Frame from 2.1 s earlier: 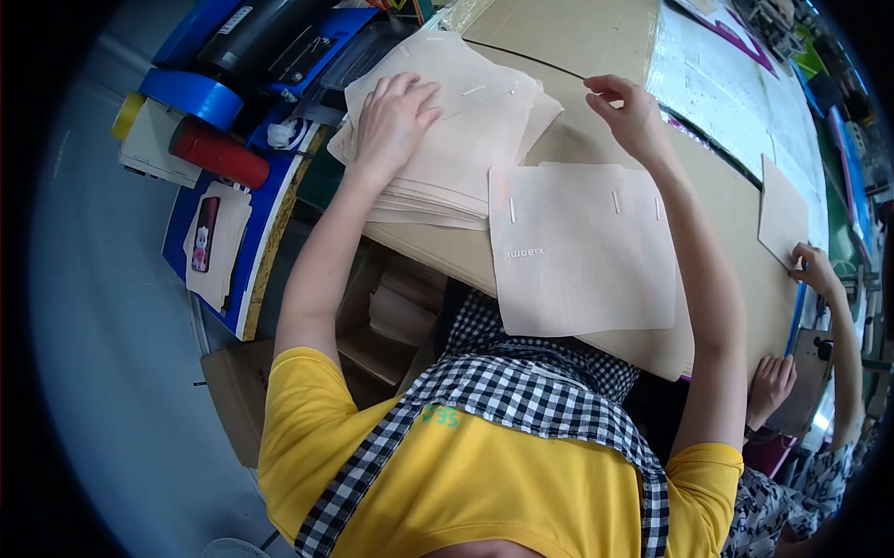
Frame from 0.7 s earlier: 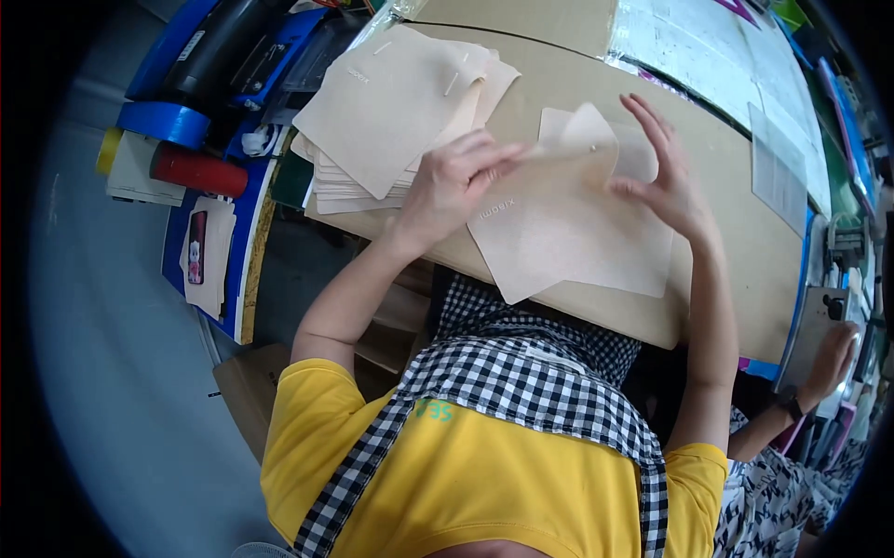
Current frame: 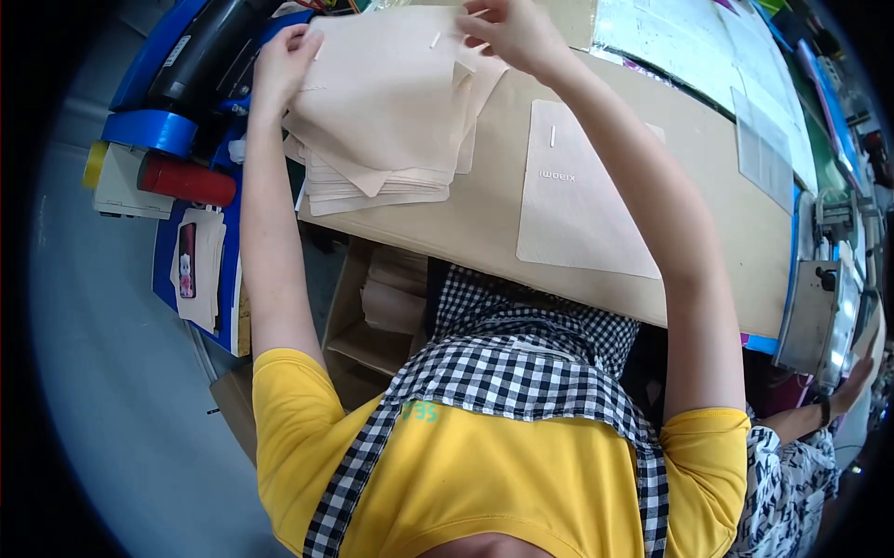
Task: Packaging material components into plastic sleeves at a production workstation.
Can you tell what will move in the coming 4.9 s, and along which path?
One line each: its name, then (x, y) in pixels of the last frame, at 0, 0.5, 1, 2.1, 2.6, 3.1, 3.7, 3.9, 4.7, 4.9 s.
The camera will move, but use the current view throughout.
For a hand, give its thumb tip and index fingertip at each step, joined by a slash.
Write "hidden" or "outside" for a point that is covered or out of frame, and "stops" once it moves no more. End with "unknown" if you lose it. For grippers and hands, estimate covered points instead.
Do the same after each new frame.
beige fabric panel with logo: (380, 86) (405, 103) hidden (395, 108) stops
beige fabric panel with logo: (590, 191) (590, 191) (590, 191) (620, 220) (607, 221) (608, 220) (590, 213) (590, 222) stops
left hand: (315, 39)/(297, 31) (495, 73)/(491, 36) unknown
right hand: (458, 24)/(459, 26) (496, 56)/(506, 69) (523, 61)/(531, 74) (681, 183)/(678, 159) (657, 200)/(664, 164) (666, 216)/(667, 174) (647, 266)/(659, 217) (638, 288)/(654, 245) (735, 157)/(751, 156) (730, 124)/(739, 132)

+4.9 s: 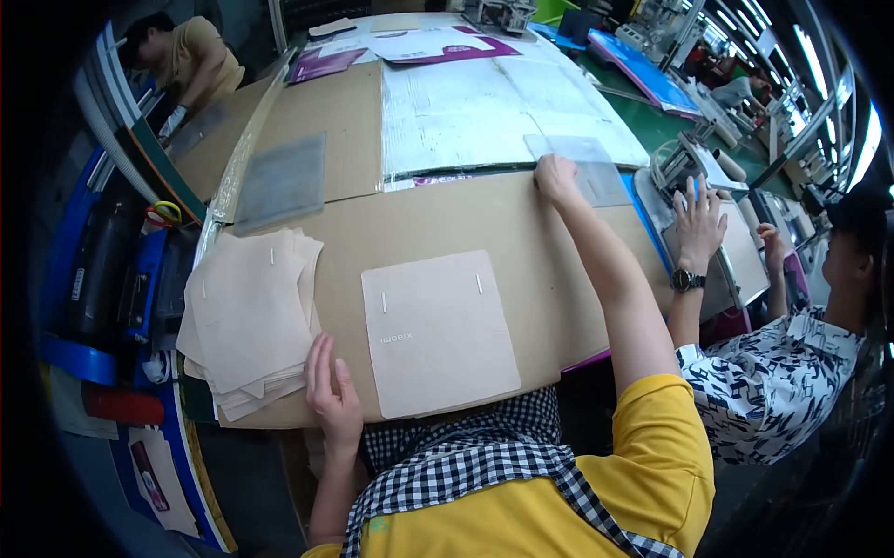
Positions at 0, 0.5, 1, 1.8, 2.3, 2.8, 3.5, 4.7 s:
translucent plastic template with slots: (580, 170) (525, 129) (457, 341) (427, 330) (423, 319) (427, 325) (436, 320) (458, 339)
left hand: (340, 364)/(331, 339) (410, 205)/(433, 203) (354, 277)/(345, 246) (380, 303)/(366, 286) (384, 313)/(370, 294) (383, 314)/(370, 294) (379, 314)/(364, 292) (491, 434)/(493, 391)
right hand: (539, 165)/(551, 166) (620, 152)/(604, 145) (584, 278)/(574, 241) (511, 295)/(518, 278) unknown

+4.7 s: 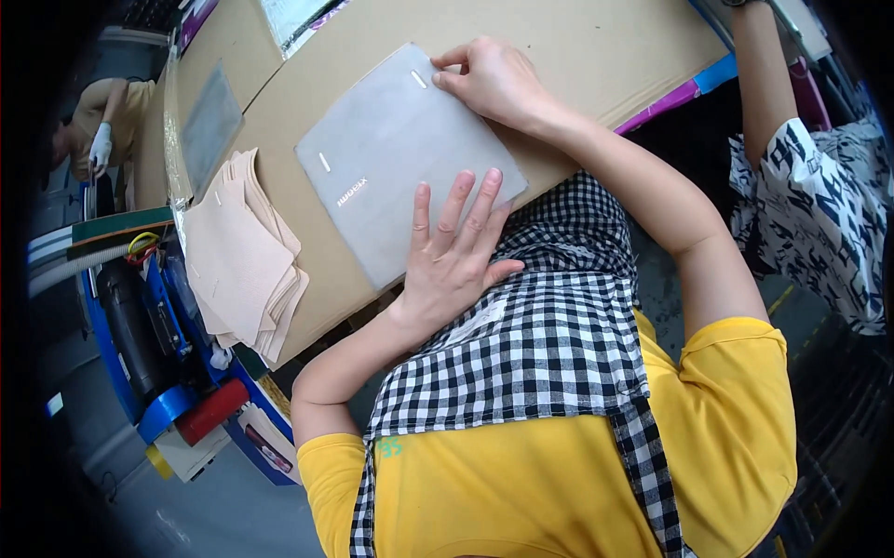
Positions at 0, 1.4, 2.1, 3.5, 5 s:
beige fabric panel with logo: (235, 261) (235, 261) (235, 261) (413, 146) (400, 163)
beige fabric panel with logo: (405, 165) (405, 165) (381, 126) hidden hidden
translucent plastic template with slots: (405, 165) (404, 162) (383, 125) hidden hidden
left hand: (523, 263)/(507, 206) (507, 244)/(485, 159) (378, 196)/(372, 172) (386, 131)/(362, 97) (328, 184)/(308, 156)
right hand: (447, 77)/(444, 64) (459, 79)/(475, 57) (378, 46)/(359, 13) (473, 118)/(481, 118) (247, 78)/(261, 70)

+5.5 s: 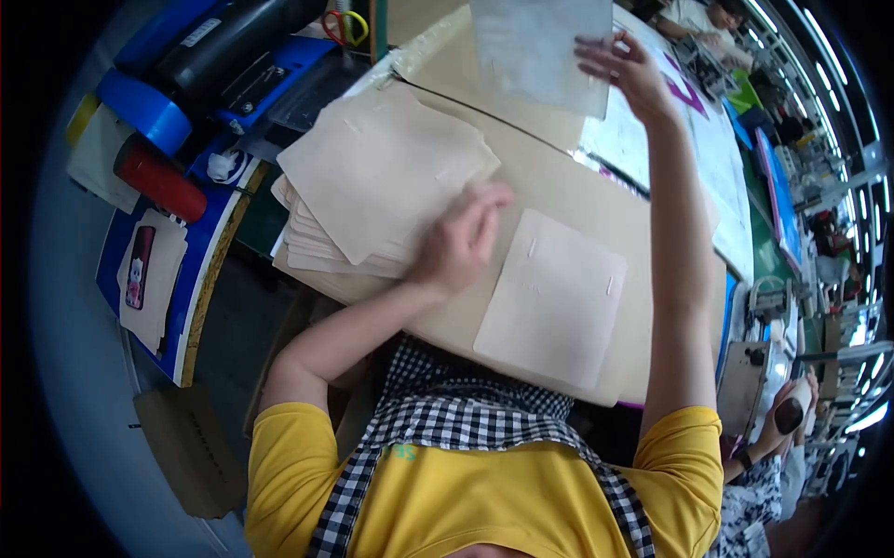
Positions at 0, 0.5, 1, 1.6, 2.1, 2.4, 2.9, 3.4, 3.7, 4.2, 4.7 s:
beige fabric panel with logo: (555, 299) (555, 299) (555, 299) (555, 299) (555, 299) (555, 299) (555, 299) (555, 299) (555, 299) (555, 299) (589, 282)
translucent plastic template with slots: (542, 45) (596, 315) (586, 324) (565, 296) (562, 294) (561, 292) (562, 298) (565, 301) (562, 306) (567, 305) (609, 292)
left hand: (495, 220)/(507, 197) (564, 198)/(571, 205) (539, 239)/(530, 219) (524, 242)/(517, 219) (521, 241)/(514, 220) (520, 243)/(517, 221) (512, 240)/(508, 216) unknown
right hand: (590, 49)/(597, 43) (665, 321)/(673, 308) (638, 317)/(647, 302) (616, 304)/(624, 294) (614, 302)/(622, 291) (613, 301)/(622, 291) (611, 300)/(618, 291) (609, 304)/(615, 293) (609, 302)/(618, 292) (598, 284)/(615, 270) (649, 251)/(670, 231)

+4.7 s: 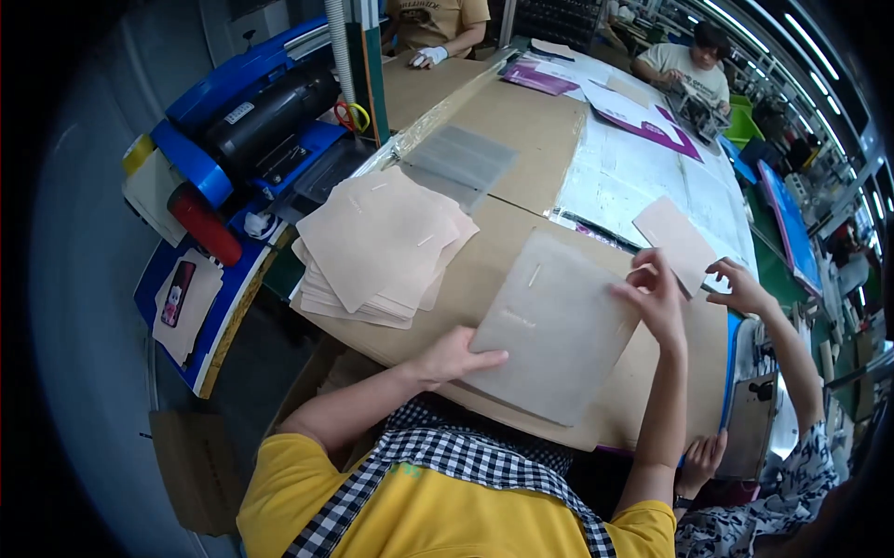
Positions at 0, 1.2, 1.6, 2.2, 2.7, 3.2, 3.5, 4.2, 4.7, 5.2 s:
beige fabric panel with logo: (380, 237) (540, 357) (533, 350) stops
translucent plastic template with slots: (458, 166) (458, 166) (458, 166) (458, 166) (458, 166) (458, 166) (475, 168) (575, 245) (537, 362) (528, 356)
left hand: (501, 353)/(500, 331) (530, 335)/(540, 306) (540, 339)/(548, 305) (547, 346)/(555, 308) (525, 321)/(538, 287) (550, 321)/(546, 280) (555, 317)/(554, 281) (510, 190)/(521, 191) (500, 292)/(499, 280) (495, 293)/(492, 276)
right hand: (613, 291)/(635, 269) (582, 380)/(596, 362) (585, 262)/(583, 250) (564, 272)/(559, 268) (598, 432)/(586, 430) (569, 246)/(555, 244) (506, 153)/(520, 140) (637, 267)/(645, 268) (612, 368)/(632, 342) (596, 365)/(610, 347)

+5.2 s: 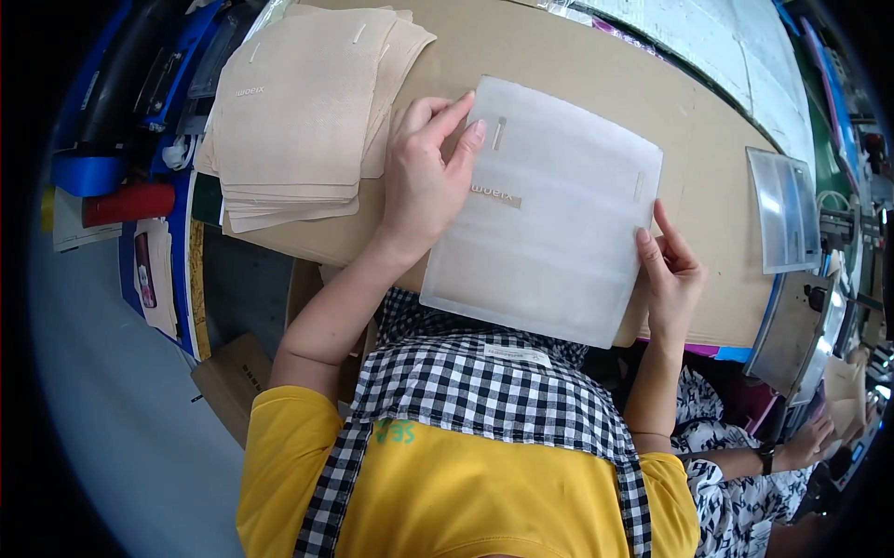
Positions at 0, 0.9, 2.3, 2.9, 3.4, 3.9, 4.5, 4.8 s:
beige fabric panel with logo: (542, 216) (542, 216) (542, 216) (542, 216) (542, 216) (542, 216) (554, 205) (566, 115)
translucent plastic template with slots: (542, 213) (539, 211) (528, 190) (527, 190) (527, 196) (532, 201) (552, 198) (567, 110)
left hand: (477, 132)/(469, 105) (473, 138)/(472, 113) (544, 346)/(567, 303) (546, 345)/(574, 307) (551, 351)/(579, 313) (574, 315)/(601, 258) (462, 228)/(455, 175) (450, 67)/(465, 63)
right hand: (639, 232)/(656, 205) (625, 233)/(641, 206) (620, 205)/(627, 184) (623, 211)/(626, 191) (622, 212)/(625, 196) (622, 197)/(635, 178) (630, 141)/(639, 83) (742, 155)/(736, 135)

